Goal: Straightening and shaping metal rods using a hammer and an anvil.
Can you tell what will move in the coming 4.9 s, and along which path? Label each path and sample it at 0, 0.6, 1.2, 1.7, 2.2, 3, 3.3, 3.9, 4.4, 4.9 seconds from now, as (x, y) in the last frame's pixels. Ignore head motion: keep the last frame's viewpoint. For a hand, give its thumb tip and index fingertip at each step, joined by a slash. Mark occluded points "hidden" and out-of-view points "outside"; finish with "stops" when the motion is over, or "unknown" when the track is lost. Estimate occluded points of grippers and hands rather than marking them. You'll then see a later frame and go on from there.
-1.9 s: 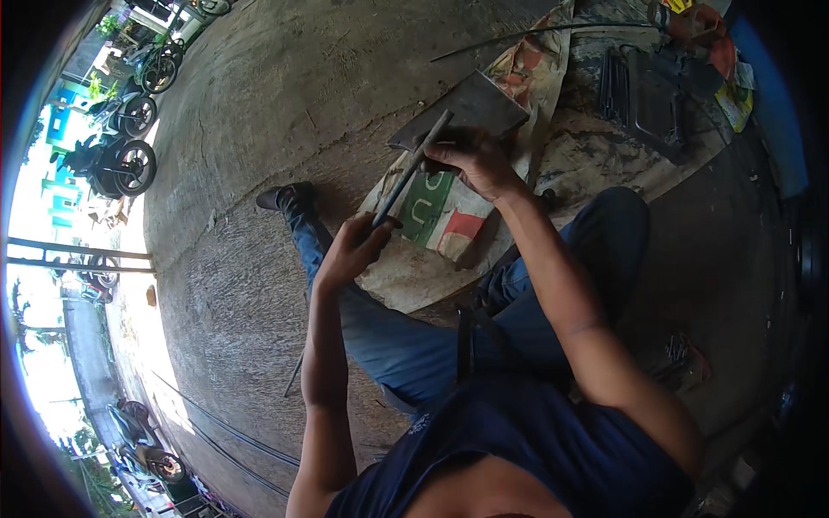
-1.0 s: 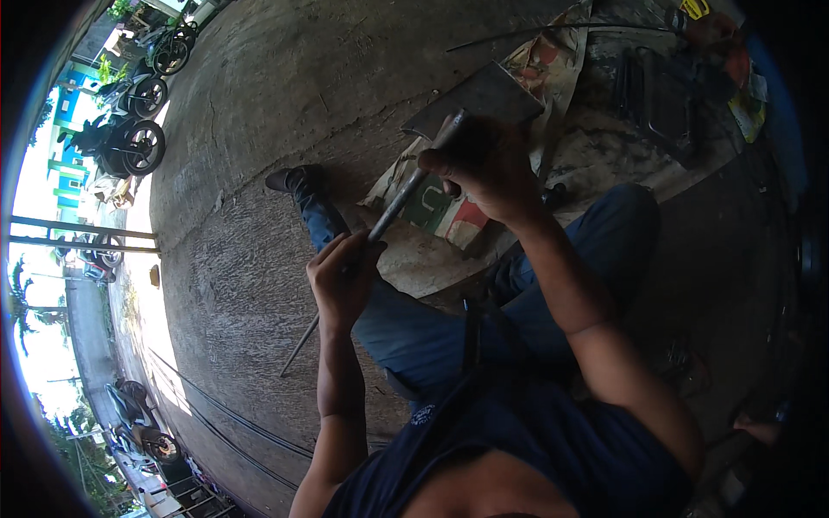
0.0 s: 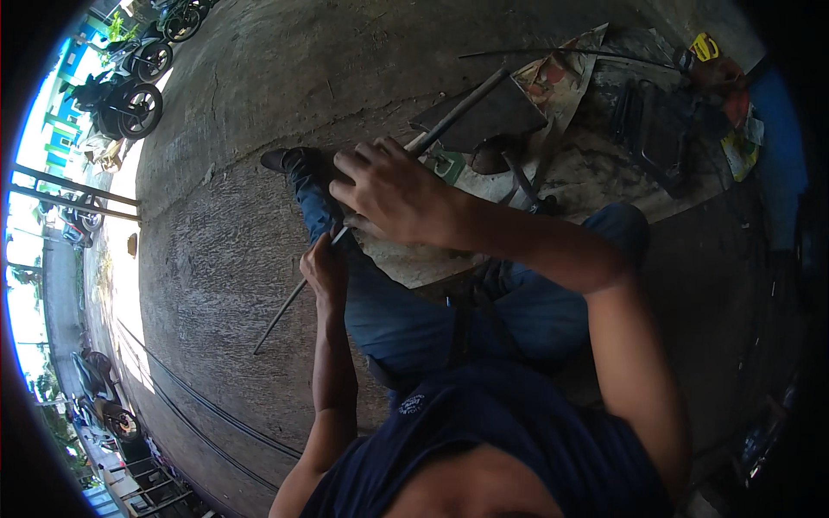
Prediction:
long steel rod: (347, 227) (395, 209) (540, 151) (645, 223) (638, 225) (676, 376) (632, 413) (529, 434) hidden hidden
long steel rod: hidden hidden hidden hidden hidden (594, 455) (594, 455) (594, 455) (580, 449) (617, 439)
left hand: (333, 234)/(332, 247) (337, 216)/(331, 225) (439, 107)/(416, 106) (657, 177)/(654, 179) (634, 173)/(635, 175) unknown
right hand: (360, 214)/(362, 188) (524, 183)/(535, 154) (664, 241)/(674, 237) (645, 343)/(664, 334) (644, 321)/(655, 316) (655, 354)/(649, 352) (641, 406)/(627, 409) (540, 426)/(537, 432) (552, 440)/(544, 444) (587, 417)/(590, 419)

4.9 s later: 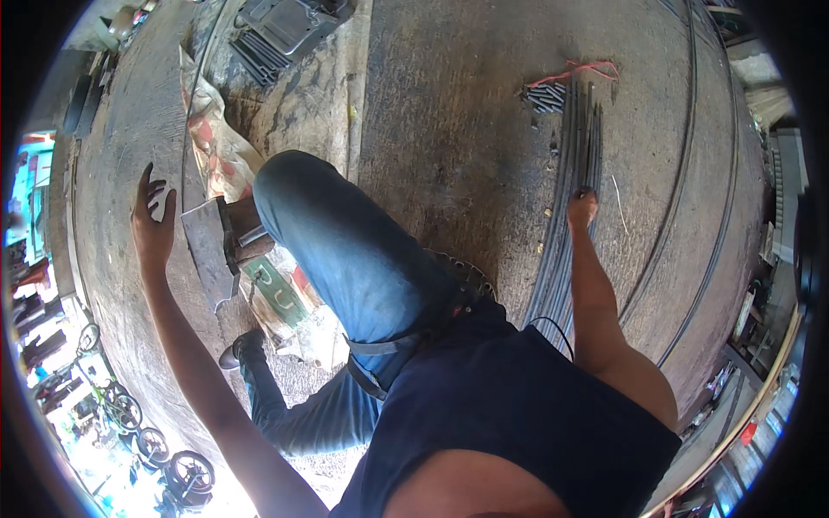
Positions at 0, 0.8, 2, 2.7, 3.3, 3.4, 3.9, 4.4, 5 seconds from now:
left hand: (169, 192)/(152, 162) (162, 249)/(141, 223) (214, 217)/(197, 211) (208, 224)/(196, 217) (207, 223)/(196, 217) unknown
right hand: (578, 191)/(583, 187) (556, 188)/(584, 177) (287, 89)/(294, 76) (291, 68)/(280, 60) (289, 65)/(284, 52) (285, 76)/(287, 61) (265, 75)/(283, 47) (267, 82)/(284, 47) (264, 82)/(281, 49)

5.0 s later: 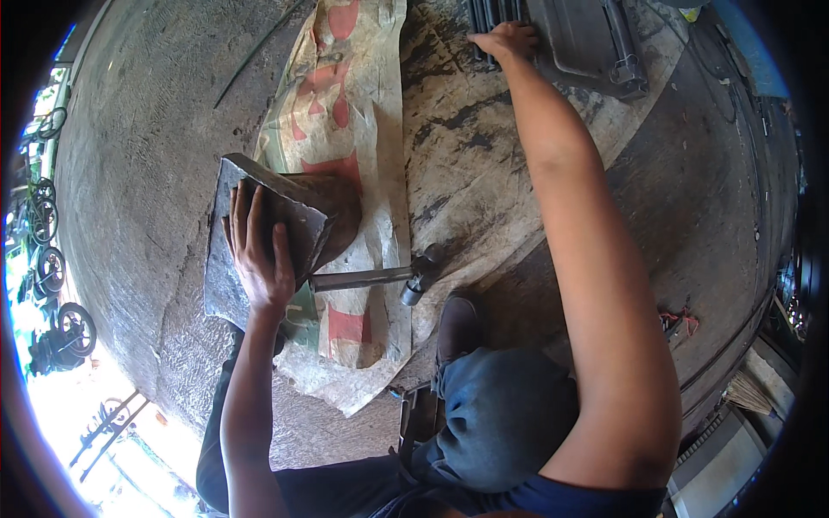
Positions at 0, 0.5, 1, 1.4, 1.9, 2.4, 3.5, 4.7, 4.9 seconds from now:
bunch of short steel rods: (510, 18) (507, 17) (502, 19) (508, 30) (524, 64) (516, 207) (496, 229) (498, 214) (492, 222)
right hand: (470, 35)/(523, 23) (471, 35)/(526, 25) (473, 37)/(525, 28) (481, 42)/(507, 36) (510, 72)/(527, 79) (533, 243)/(558, 217) (507, 258)/(524, 229) (504, 212)/(507, 196) (503, 221)/(505, 210)

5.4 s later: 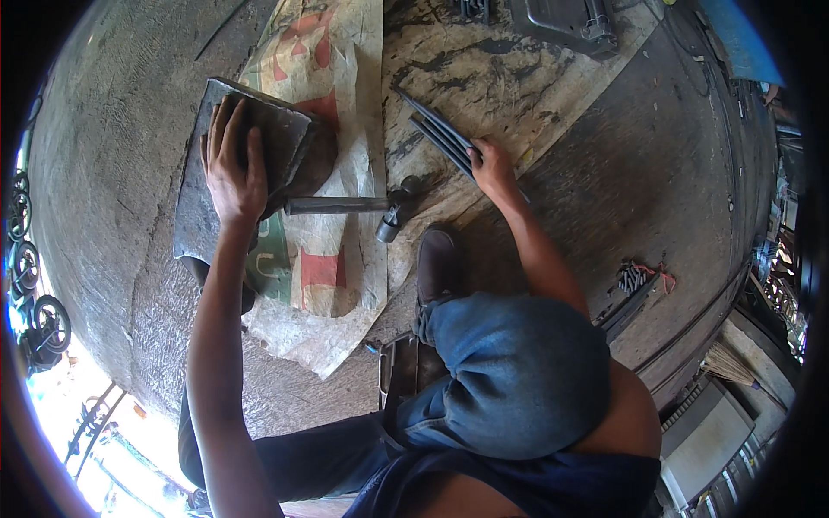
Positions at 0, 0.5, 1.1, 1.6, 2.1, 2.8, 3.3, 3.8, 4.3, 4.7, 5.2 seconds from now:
short steel rod: (474, 148) (483, 137) (645, 36) hidden (144, 501) (112, 388) (106, 361) (110, 355) (104, 365) (112, 344) (213, 348)
left hand: (252, 128)/(241, 102) (255, 124)/(244, 96) (204, 179)/(183, 132) unknown
right hand: (471, 147)/(475, 142) (485, 142)/(484, 135) (679, 112)/(666, 87) unknown

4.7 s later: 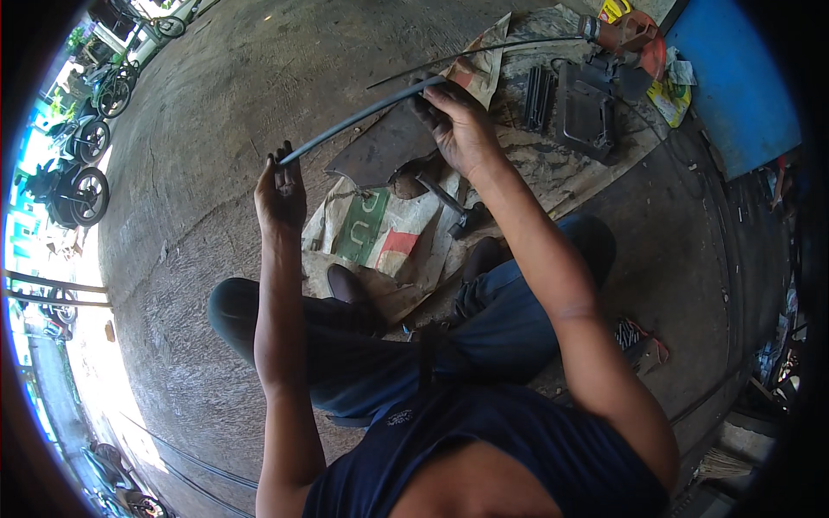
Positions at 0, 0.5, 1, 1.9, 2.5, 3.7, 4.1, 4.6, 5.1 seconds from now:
short steel rod: (358, 117) (391, 165) (359, 170) (350, 207) (374, 196) stops
ball-peen hammer with metal handle: (449, 202) (449, 202) (449, 202) (445, 220) (473, 164) (433, 173) (430, 163) (411, 156) (408, 126)
left hand: (267, 164)/(272, 150) (377, 180)/(362, 155) (363, 171)/(357, 172) (350, 207)/(346, 215) (379, 187)/(376, 215) (381, 187)/(385, 214) (380, 184)/(380, 215) (380, 184)/(371, 213) (380, 186)/(380, 218)
right hand: (431, 90)/(429, 84) (406, 125)/(408, 123) (425, 136)/(422, 140) (455, 211)/(447, 207) (469, 128)/(469, 142) (420, 142)/(424, 168) (420, 131)/(424, 157) (393, 134)/(408, 156) (397, 100)/(405, 129)

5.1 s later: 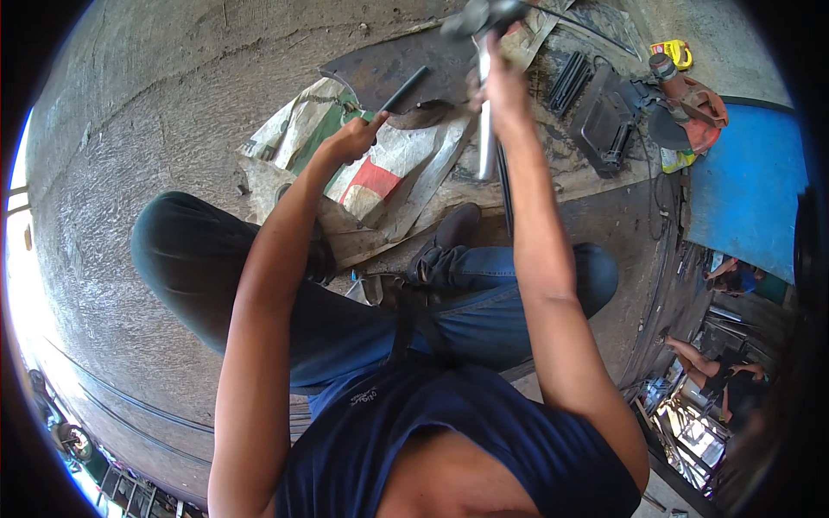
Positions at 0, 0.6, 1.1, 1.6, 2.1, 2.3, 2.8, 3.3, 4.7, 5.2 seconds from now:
short steel rod: (376, 120) (372, 122) (365, 122) (369, 122) (355, 131) (350, 125) (365, 120) (365, 125) (373, 121) (371, 119)
ball-peen hammer with metal handle: (488, 75) (467, 107) (466, 106) (473, 101) (446, 106) (454, 113) (470, 125) (465, 123) (497, 78) (465, 107)
left hand: (387, 112)/(368, 146) (382, 116)/(360, 151) (377, 120)/(355, 141) (379, 121)/(357, 141) (376, 121)/(357, 140) (365, 122)/(343, 142) (372, 114)/(352, 147) (377, 121)/(366, 159) (381, 115)/(361, 151) (384, 117)/(359, 153)
right hand: (492, 36)/(475, 72) (454, 70)/(459, 103) (459, 71)/(453, 105) (468, 64)/(460, 92) (437, 71)/(447, 100) (442, 76)/(444, 111) (468, 85)/(457, 113) (470, 87)/(459, 115) (499, 26)/(487, 69) (453, 73)/(457, 107)

